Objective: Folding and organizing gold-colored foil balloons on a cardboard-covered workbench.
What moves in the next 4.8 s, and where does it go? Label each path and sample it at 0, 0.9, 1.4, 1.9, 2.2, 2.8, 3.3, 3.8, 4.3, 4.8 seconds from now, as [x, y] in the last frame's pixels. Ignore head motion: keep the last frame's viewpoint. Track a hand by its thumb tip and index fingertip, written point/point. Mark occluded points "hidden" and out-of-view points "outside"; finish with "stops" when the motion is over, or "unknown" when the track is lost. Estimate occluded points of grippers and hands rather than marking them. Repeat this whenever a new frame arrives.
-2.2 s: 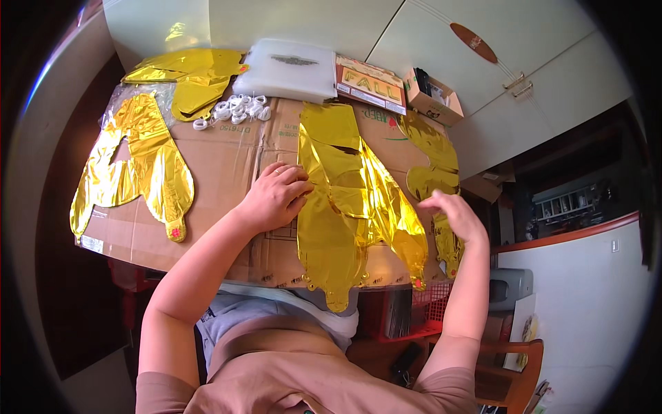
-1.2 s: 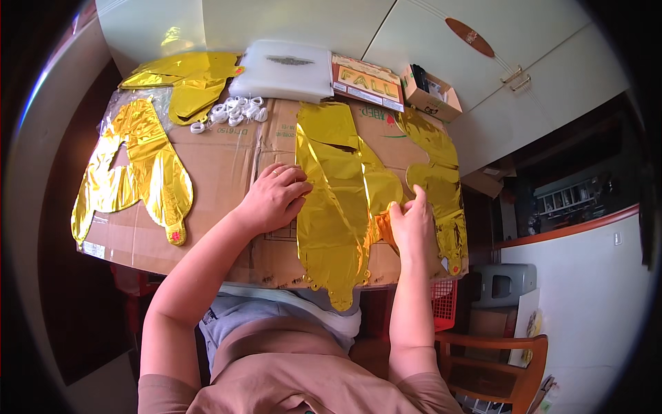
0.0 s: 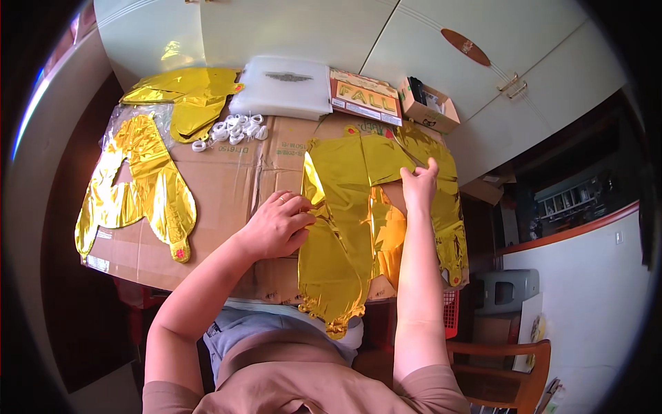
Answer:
stack of gold foil letter balloons: [350, 223] [342, 221] [342, 222] [345, 223] [346, 223] [337, 221] [335, 220] [335, 221] [332, 222] [332, 226]
left hand: [303, 229]/[312, 220] [315, 213]/[311, 175] [317, 213]/[313, 175] [316, 213]/[310, 175] [314, 212]/[310, 174] [306, 211]/[303, 172] [293, 205]/[295, 169] [293, 208]/[294, 174] [301, 256]/[302, 217] [307, 258]/[335, 238]
right hand: [405, 166]/[420, 159] [348, 183]/[349, 166] [348, 183]/[352, 165] [312, 276]/[307, 254] [314, 271]/[311, 250] [338, 217]/[339, 196] [335, 217]/[337, 196] [335, 219]/[335, 202] [338, 216]/[340, 211] [322, 196]/[314, 185]

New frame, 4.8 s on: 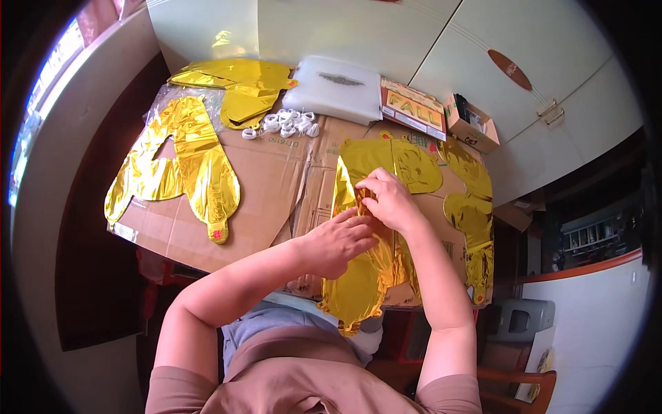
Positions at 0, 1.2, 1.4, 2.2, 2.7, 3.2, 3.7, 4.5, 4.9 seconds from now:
stack of gold foil letter balloons: [372, 230] [355, 232] [356, 231] [357, 234] [355, 232] [354, 231] [355, 231] [352, 235] [354, 242]
left hand: [345, 257]/[375, 241] [325, 296]/[332, 272] [325, 298]/[333, 275] unknown
right hand: [367, 199]/[361, 187] [356, 152]/[366, 139] [357, 154]/[365, 145] [356, 152]/[362, 148] [360, 157]/[363, 148] [365, 159]/[366, 151] [360, 154]/[364, 142] [362, 153]/[367, 147] [359, 152]/[365, 148]

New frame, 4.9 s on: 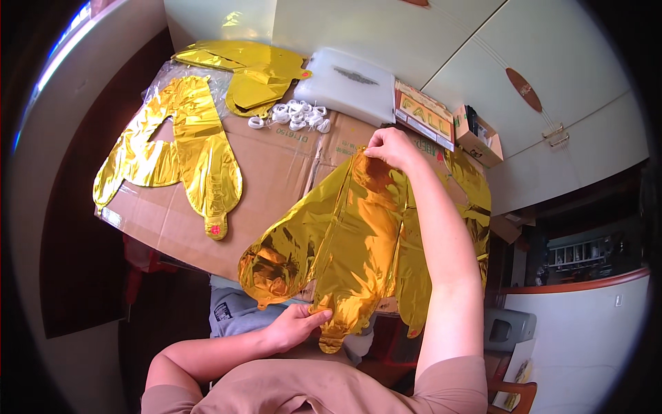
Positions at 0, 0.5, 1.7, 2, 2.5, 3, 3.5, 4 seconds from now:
left hand: [329, 312]/[339, 320] [327, 309]/[336, 321] [325, 305]/[335, 318] [325, 306]/[337, 319] [324, 304]/[335, 318] [324, 304]/[335, 314] [322, 308]/[331, 323] [318, 310]/[325, 324]

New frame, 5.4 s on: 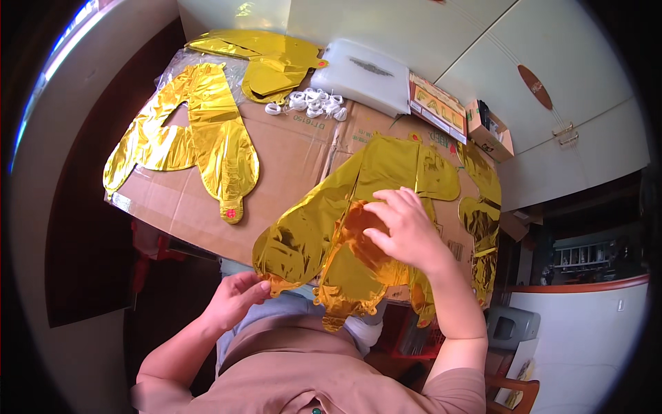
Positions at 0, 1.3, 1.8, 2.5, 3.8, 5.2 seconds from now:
stack of gold foil letter balloons: [364, 228] [386, 228] [385, 226] [384, 225] stops
left hand: [268, 283]/[273, 285] [312, 217]/[317, 205] [320, 212]/[329, 194] [346, 221]/[360, 200] [345, 228]/[357, 208] [346, 231]/[361, 205]
right hand: [369, 232]/[371, 208] [377, 219]/[368, 206] [371, 212]/[367, 202] [371, 179]/[367, 171] [356, 164]/[355, 152] [369, 157]/[365, 144]

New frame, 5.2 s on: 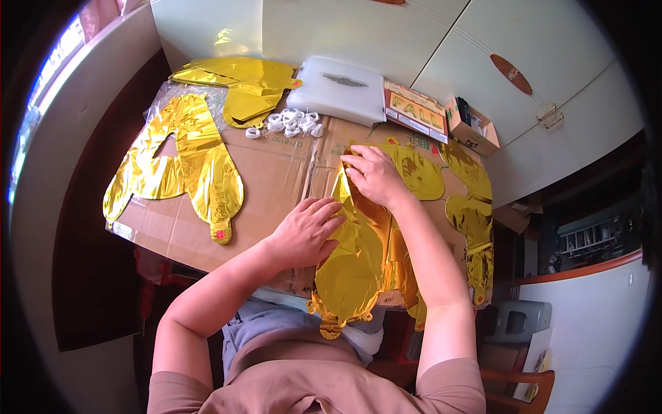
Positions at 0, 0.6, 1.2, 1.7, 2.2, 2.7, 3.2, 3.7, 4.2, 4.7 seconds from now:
left hand: [333, 243]/[345, 217] [334, 243]/[346, 216] [333, 248]/[347, 217] [318, 278]/[340, 220] [316, 283]/[338, 220] [321, 263]/[335, 216] [339, 191]/[340, 181] [338, 194]/[343, 173] stops
right hand: [350, 169]/[346, 157] [347, 170]/[344, 157] [342, 172]/[343, 157] [342, 173]/[343, 157] [342, 224]/[345, 202] [324, 273]/[324, 254] [325, 273]/[325, 255] [320, 288]/[317, 272] [321, 260]/[323, 236] [315, 297]/[315, 276]

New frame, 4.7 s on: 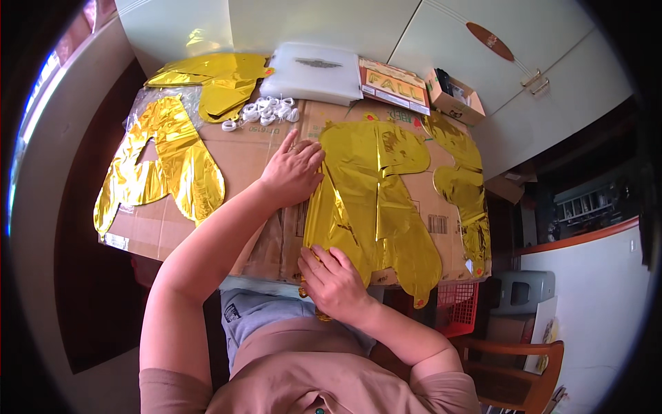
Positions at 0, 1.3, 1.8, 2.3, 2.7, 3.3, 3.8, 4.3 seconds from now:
left hand: [319, 175]/[323, 150] [330, 189]/[330, 167] [329, 199]/[329, 168] [329, 202]/[329, 167] [334, 203]/[334, 168] [334, 202]/[331, 163] stops
right hand: [308, 284]/[304, 262] [310, 286]/[305, 265] [312, 289]/[306, 267] [414, 157]/[420, 153] [408, 147]/[421, 155] [410, 140]/[414, 134] [373, 121]/[373, 112] [368, 159]/[365, 142]

